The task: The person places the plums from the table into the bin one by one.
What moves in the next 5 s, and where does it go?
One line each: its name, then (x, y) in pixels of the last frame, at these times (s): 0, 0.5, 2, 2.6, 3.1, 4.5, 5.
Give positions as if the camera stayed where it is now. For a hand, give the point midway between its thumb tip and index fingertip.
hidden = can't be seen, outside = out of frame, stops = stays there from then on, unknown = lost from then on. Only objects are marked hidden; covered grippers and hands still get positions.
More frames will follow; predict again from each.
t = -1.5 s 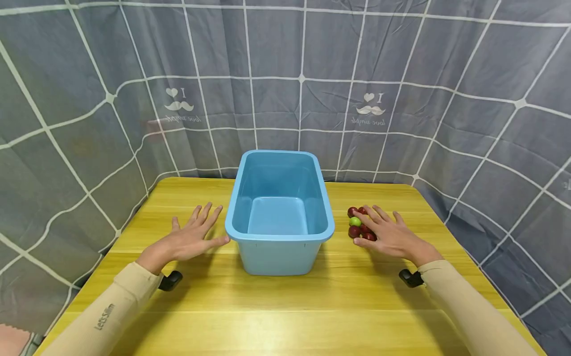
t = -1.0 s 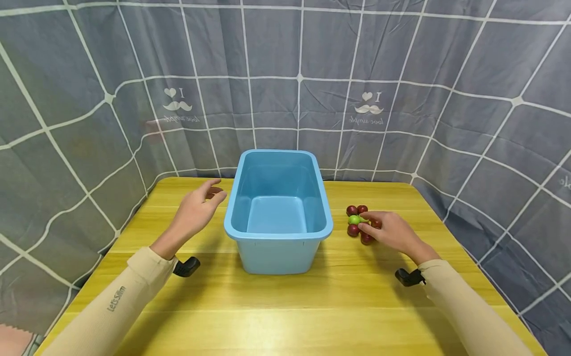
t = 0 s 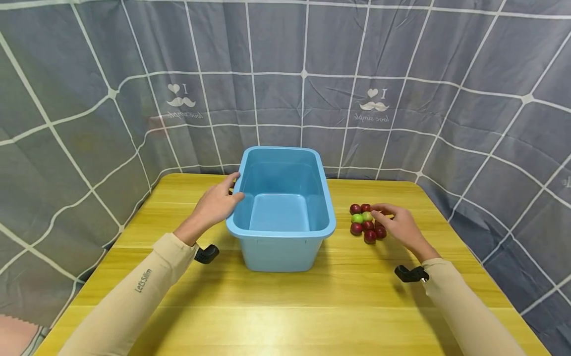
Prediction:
right hand: (369, 210) (382, 204) (381, 214) stops

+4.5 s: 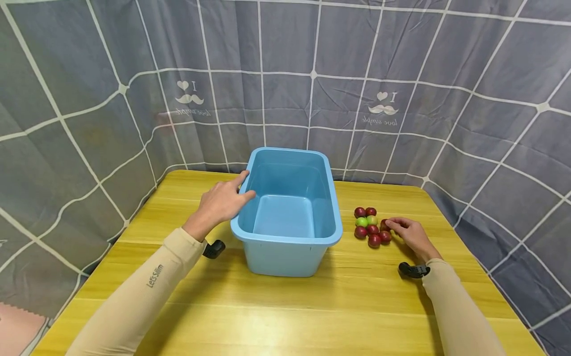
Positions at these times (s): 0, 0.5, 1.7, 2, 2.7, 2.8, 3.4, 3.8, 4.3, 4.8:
dark red plum: (385, 224) (387, 221) (378, 203) (371, 195) (355, 174) (351, 172) (334, 160) (323, 154) (312, 154) (298, 162)
right hand: (385, 221) (386, 219) (377, 200) (370, 193) (353, 173) (350, 170) (332, 158) (320, 152) (308, 152) (293, 161)

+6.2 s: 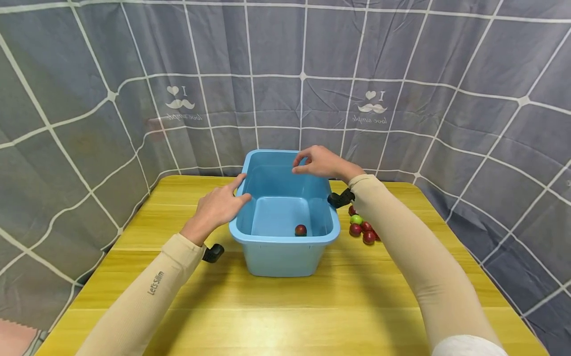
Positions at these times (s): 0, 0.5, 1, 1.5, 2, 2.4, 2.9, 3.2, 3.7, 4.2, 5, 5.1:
right hand: (290, 171) (313, 172) (337, 177) (358, 185) (370, 197) (375, 206) (379, 218) (380, 222) (380, 227) (378, 231) stops

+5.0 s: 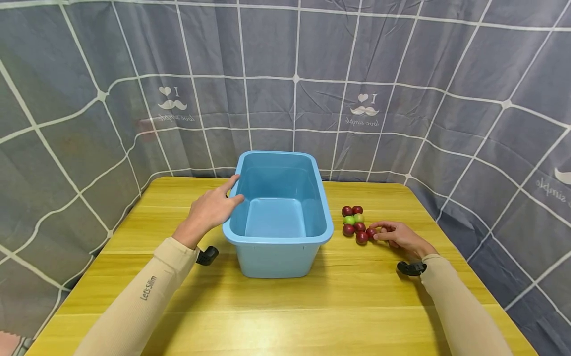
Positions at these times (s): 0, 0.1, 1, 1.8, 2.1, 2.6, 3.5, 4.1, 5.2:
dark red plum: (371, 233) (372, 233) (374, 227) (372, 214) (369, 206) (361, 194) (342, 177) (324, 168) (285, 168)
right hand: (370, 232) (370, 233) (373, 227) (371, 214) (368, 207) (360, 194) (340, 176) (322, 167) (281, 169)

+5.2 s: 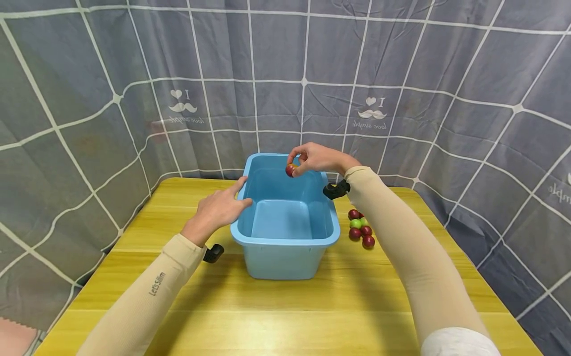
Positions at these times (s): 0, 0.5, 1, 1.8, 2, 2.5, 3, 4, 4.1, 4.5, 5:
dark red plum: (292, 170) (288, 222) stops
right hand: (287, 171) (288, 172) (306, 176) (346, 188) (354, 192) (365, 206) (369, 218) (372, 235) (372, 236) (371, 237) (368, 239)

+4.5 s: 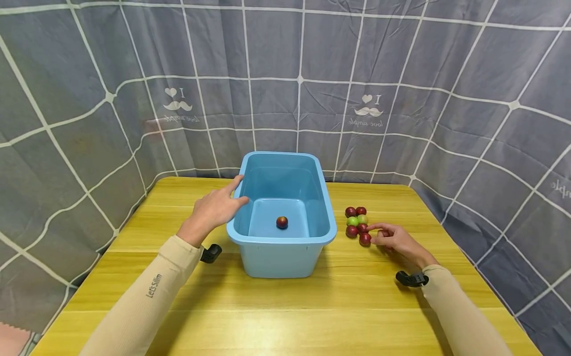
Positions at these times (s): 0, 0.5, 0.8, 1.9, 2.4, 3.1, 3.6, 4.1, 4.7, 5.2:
dark red plum: (365, 239) (365, 239) (365, 240) (366, 238) (367, 235) (365, 224) (362, 213) (357, 202) (347, 188) (336, 178)
right hand: (367, 236) (365, 238) (364, 239) (364, 238) (365, 234) (364, 222) (361, 213) (356, 202) (346, 187) (334, 178)

